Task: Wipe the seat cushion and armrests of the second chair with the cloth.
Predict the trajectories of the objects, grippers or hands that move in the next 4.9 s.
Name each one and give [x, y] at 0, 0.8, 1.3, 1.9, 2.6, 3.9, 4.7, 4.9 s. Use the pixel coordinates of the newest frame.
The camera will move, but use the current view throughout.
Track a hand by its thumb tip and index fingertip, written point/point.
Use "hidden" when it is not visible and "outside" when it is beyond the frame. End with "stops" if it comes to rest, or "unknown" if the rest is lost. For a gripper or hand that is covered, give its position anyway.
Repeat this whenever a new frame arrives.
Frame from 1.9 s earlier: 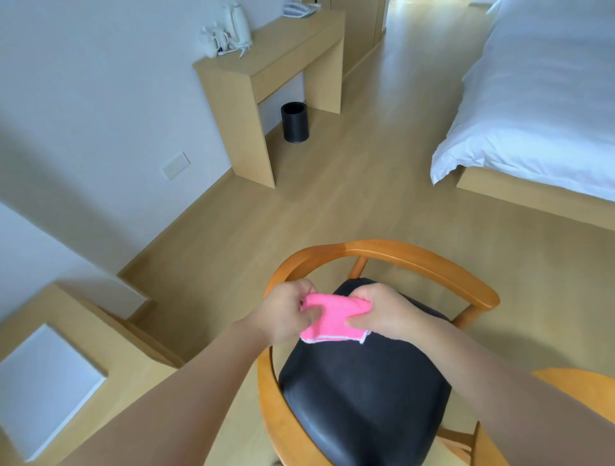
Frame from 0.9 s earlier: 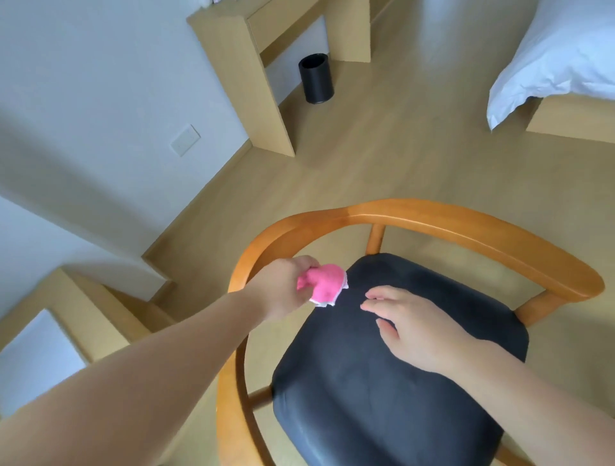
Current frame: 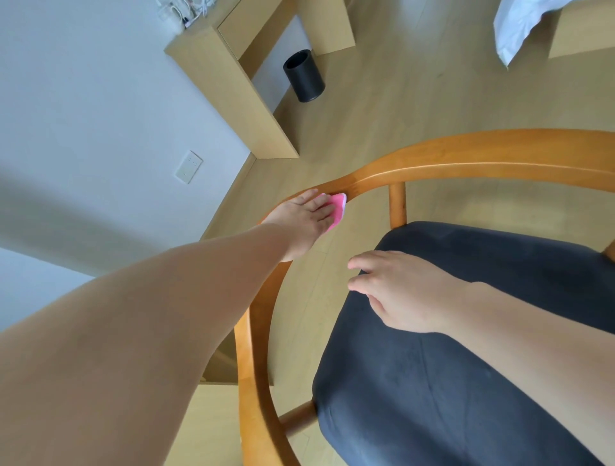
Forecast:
pink cleaning cloth: [333, 208] [286, 392] [285, 298] [324, 224] [274, 419] hidden hidden hidden
left hand: [311, 229]/[341, 208] [265, 405]/[290, 388] [265, 303]/[297, 294] [298, 234]/[329, 223] [240, 402]/[285, 409] unknown
right hand: [365, 289]/[353, 288] [333, 323]/[326, 328] [331, 310]/[325, 317] [368, 296]/[361, 299] [298, 331]/[289, 328] unknown

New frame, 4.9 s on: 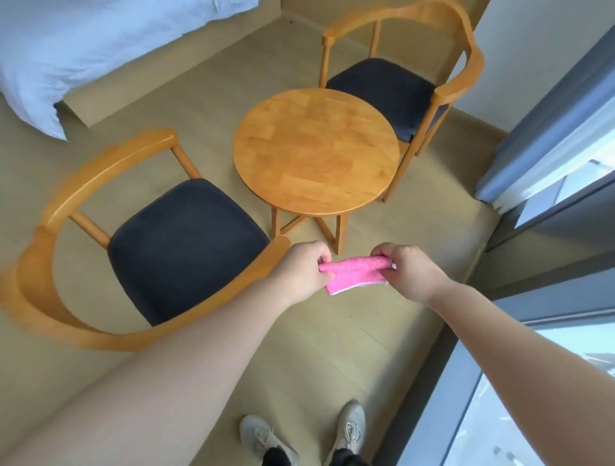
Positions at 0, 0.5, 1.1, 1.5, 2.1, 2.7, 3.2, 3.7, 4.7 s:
pink cleaning cloth: [356, 273] [358, 321] [314, 313] [301, 308] [292, 284] [285, 270] [286, 265] [293, 287] [236, 328]
left hand: [327, 275]/[330, 270] [337, 317]/[340, 313] [301, 314]/[305, 312] [287, 312]/[282, 320] [271, 301]/[270, 305] [252, 316]/[257, 314] [253, 319]/[257, 316] [247, 337]/[252, 336] [217, 382]/[215, 392]
right hand: [389, 270]/[372, 263] [382, 319]/[371, 312] [330, 307]/[323, 307] [315, 296]/[314, 296] [288, 287]/[296, 278] [278, 271]/[301, 251] [279, 268]/[301, 250] [290, 288]/[303, 274] [229, 342]/[224, 331]

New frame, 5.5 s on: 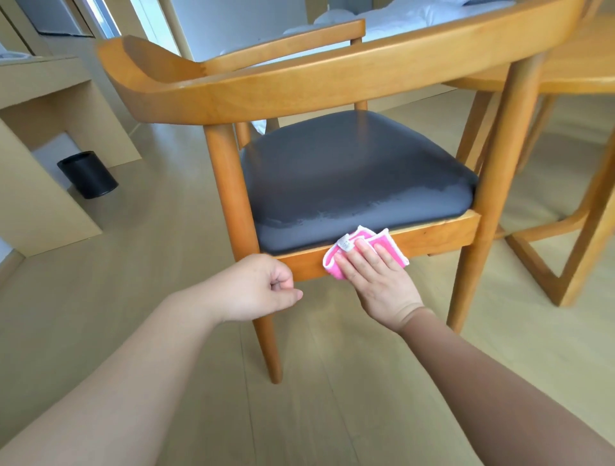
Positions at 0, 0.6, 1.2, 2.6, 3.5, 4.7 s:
pink cleaning cloth: [364, 253] [476, 238] [330, 259] [217, 163] [238, 233] [268, 272]
left hand: [304, 291]/[277, 303] [334, 290]/[302, 292] [253, 294]/[223, 306] [206, 261]/[179, 282] [196, 288]/[182, 306] [211, 286]/[198, 302]
right hand: [362, 279]/[339, 248] [446, 246]/[466, 219] [327, 283]/[298, 257] [222, 206]/[207, 175] [251, 256]/[225, 234] [262, 306]/[233, 287]

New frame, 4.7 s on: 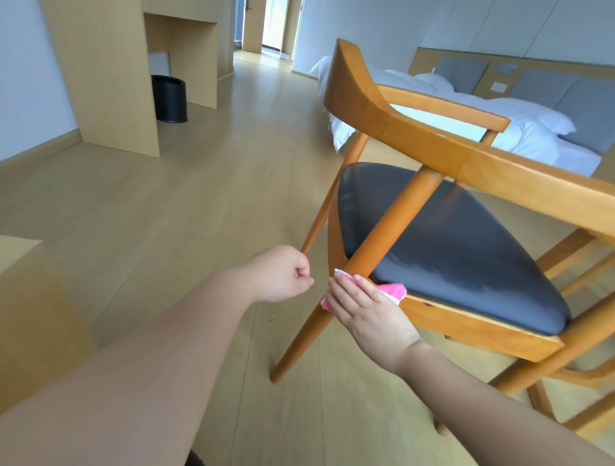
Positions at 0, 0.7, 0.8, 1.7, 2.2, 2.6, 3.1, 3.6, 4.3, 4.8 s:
pink cleaning cloth: [366, 292] [573, 388] outside hidden outside outside outside outside outside outside
left hand: [313, 278]/[299, 287] [566, 385]/[568, 369] outside unknown
right hand: [348, 319]/[325, 288] [600, 414]/[569, 370] outside unknown

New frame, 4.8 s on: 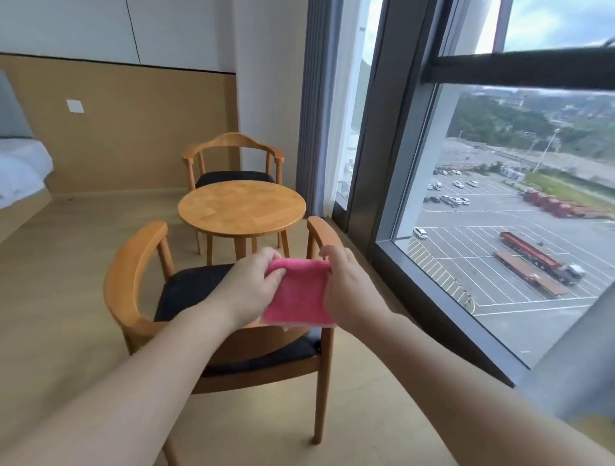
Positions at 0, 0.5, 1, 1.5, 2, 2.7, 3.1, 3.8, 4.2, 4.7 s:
pink cleaning cloth: [299, 292] [309, 386] [297, 358] [256, 353] [162, 338] [188, 357] [260, 351] [325, 330] [316, 361] [306, 371]
left hand: [287, 262]/[292, 265] [300, 381]/[293, 377] [289, 355]/[284, 356] [183, 384]/[182, 386] [125, 441]/[126, 437] [171, 433]/[173, 428] [218, 422]/[220, 414] [234, 407]/[239, 404] [222, 427]/[228, 422] [204, 441]/[210, 437]
right hand: [324, 271]/[311, 252] [312, 376]/[317, 365] [290, 357]/[307, 328] [238, 367]/[241, 337] [152, 355]/[130, 336] [189, 373]/[162, 358] [260, 360]/[245, 349] [329, 338]/[332, 319] [320, 381]/[306, 360] [306, 381]/[292, 371]

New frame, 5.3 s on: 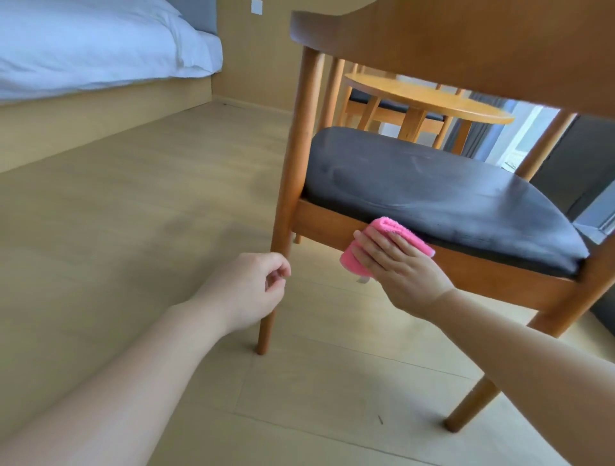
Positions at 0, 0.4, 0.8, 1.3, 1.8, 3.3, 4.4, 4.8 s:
pink cleaning cloth: [384, 248] [317, 220] [318, 224] [438, 268] [550, 300] [275, 98] [274, 217] [290, 124]
left hand: [284, 278]/[290, 282] [249, 271]/[257, 273] [261, 275]/[268, 278] [381, 303]/[389, 303] [433, 318]/[442, 320] [206, 224]/[210, 230] [209, 228]/[212, 234] [204, 208]/[170, 235]
right hand: [382, 270]/[358, 241] [319, 240]/[295, 221] [322, 246]/[295, 223] [451, 290]/[413, 268] [560, 329]/[524, 296] [280, 135]/[257, 116] [274, 241]/[263, 214] [276, 157]/[270, 116]

